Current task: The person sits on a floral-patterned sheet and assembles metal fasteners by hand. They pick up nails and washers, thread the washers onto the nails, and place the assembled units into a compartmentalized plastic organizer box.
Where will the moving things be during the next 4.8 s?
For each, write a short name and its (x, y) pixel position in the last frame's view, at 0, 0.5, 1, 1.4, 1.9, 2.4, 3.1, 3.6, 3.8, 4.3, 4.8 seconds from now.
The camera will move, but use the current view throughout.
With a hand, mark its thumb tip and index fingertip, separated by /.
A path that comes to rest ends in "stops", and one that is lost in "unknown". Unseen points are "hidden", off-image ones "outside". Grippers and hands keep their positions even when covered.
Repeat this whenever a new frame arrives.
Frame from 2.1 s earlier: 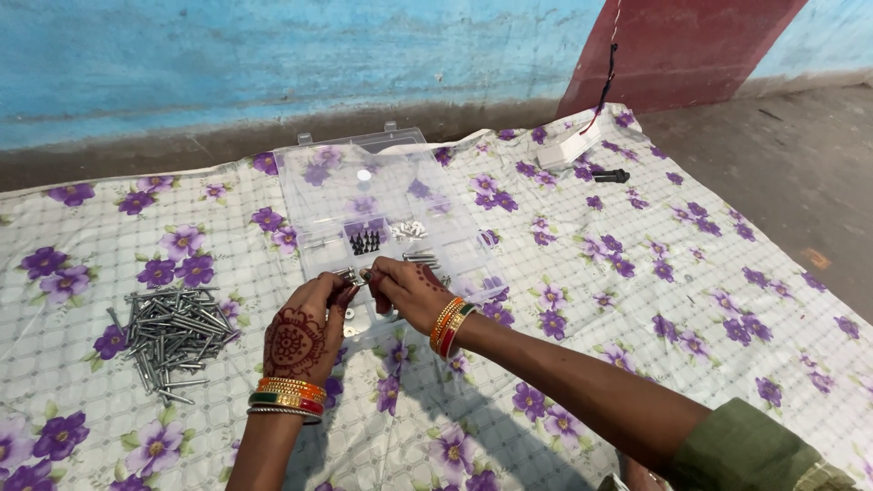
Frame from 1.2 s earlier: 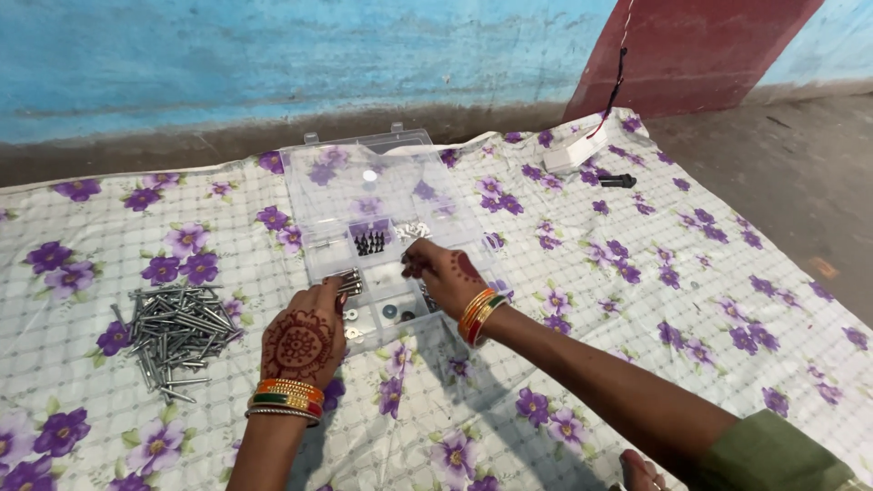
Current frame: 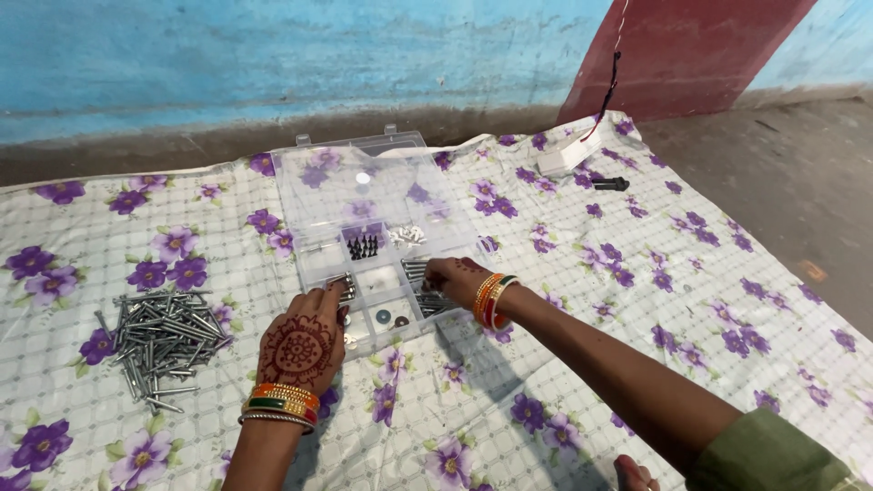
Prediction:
small bunch of silver screws: (342, 286) (342, 286) (342, 286) (351, 281) (359, 284) (358, 282) (361, 285) (358, 280) (358, 281) (354, 284) (351, 279)
left hand: (334, 317)/(332, 283) (335, 319)/(336, 285) (348, 320)/(343, 284) (349, 305)/(351, 285) (352, 300)/(352, 285) (350, 303)/(351, 281) (351, 300)/(348, 279) (351, 300)/(349, 277) (351, 296)/(347, 276) (350, 298)/(345, 277) (348, 304)/(344, 278)
right hand: (439, 282)/(428, 278) (452, 284)/(454, 289) (410, 299)/(397, 292) (374, 297)/(370, 286) (388, 287)/(376, 281) (381, 297)/(374, 286) (390, 294)/(376, 282) (385, 287)/(374, 281) stops

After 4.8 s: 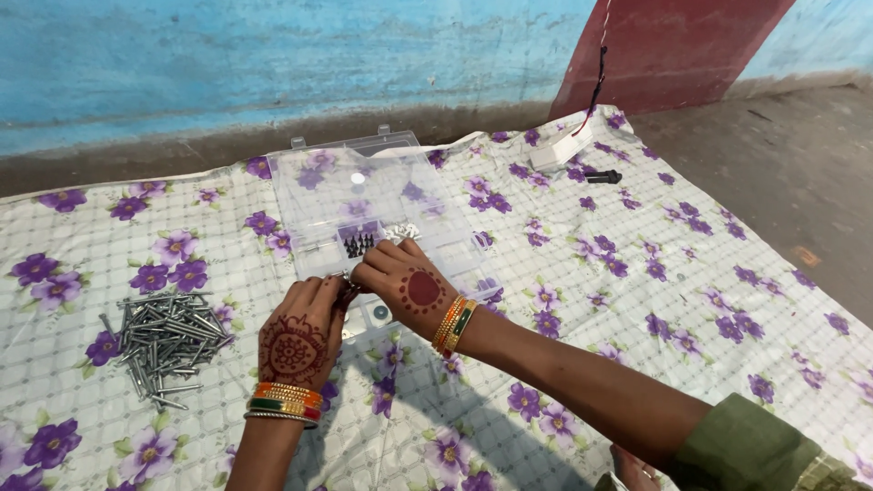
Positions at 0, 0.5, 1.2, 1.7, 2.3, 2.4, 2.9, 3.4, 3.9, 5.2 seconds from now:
silver screw: (348, 278) (375, 260) (406, 239) (442, 240) hidden hidden hidden hidden hidden hidden
small bunch of silver screws: (342, 280) (334, 279) (327, 276) (327, 276) (327, 276) (327, 276) (327, 276) (323, 288) (323, 291) (320, 283)
left hand: (340, 304)/(335, 278) (347, 301)/(338, 281) (339, 314)/(342, 270) (353, 320)/(357, 270) (351, 321)/(351, 276) (343, 324)/(342, 277) (323, 317)/(319, 297) (312, 318)/(312, 294) (307, 316)/(307, 298) (306, 307)/(308, 287)
right hand: (376, 284)/(361, 279) (373, 291)/(361, 286) (433, 251)/(420, 239) (457, 242)/(453, 237) (460, 279)/(449, 277) (456, 276)/(441, 268) (368, 287)/(352, 285) (344, 292)/(331, 277) (338, 294)/(327, 272) (344, 294)/(334, 289)

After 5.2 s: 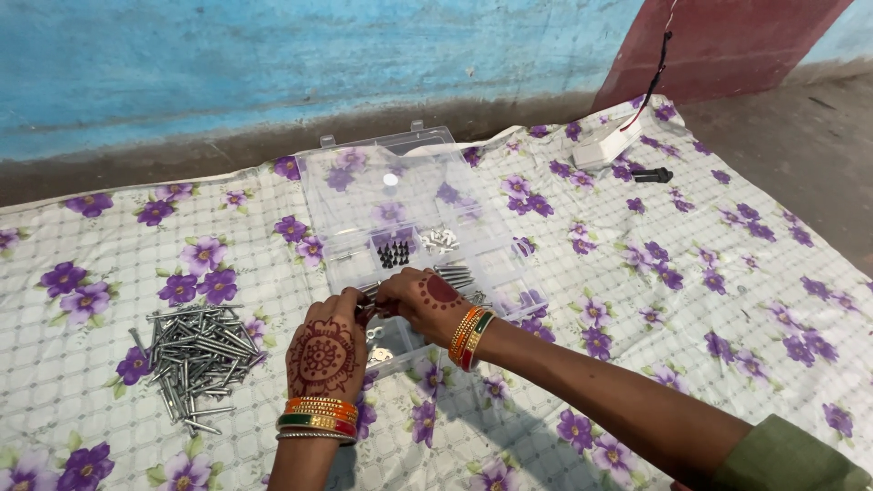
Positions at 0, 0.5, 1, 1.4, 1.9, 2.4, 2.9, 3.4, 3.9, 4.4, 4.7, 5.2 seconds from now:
silver screw: hidden hidden hidden (391, 295) (471, 268) (509, 295) hidden hidden hidden hidden hidden hidden
left hand: (356, 322)/(356, 300) (357, 321)/(354, 305) (350, 319)/(346, 311) (362, 325)/(354, 293) (404, 330)/(386, 282) (405, 334)/(382, 283) (386, 335)/(372, 281) (392, 339)/(375, 288) (391, 338)/(377, 288) (368, 332)/(354, 279) (367, 334)/(354, 280) (350, 334)/(340, 289)
right hand: (393, 305)/(382, 301) (385, 310)/(380, 299) (380, 311)/(368, 300) (406, 294)/(400, 288) (492, 265)/(483, 258) (525, 273)/(506, 270) (502, 283)/(503, 286) (515, 307)/(507, 305) (497, 297)/(492, 280) (508, 301)/(486, 276) (493, 306)/(471, 279) (430, 319)/(426, 287)

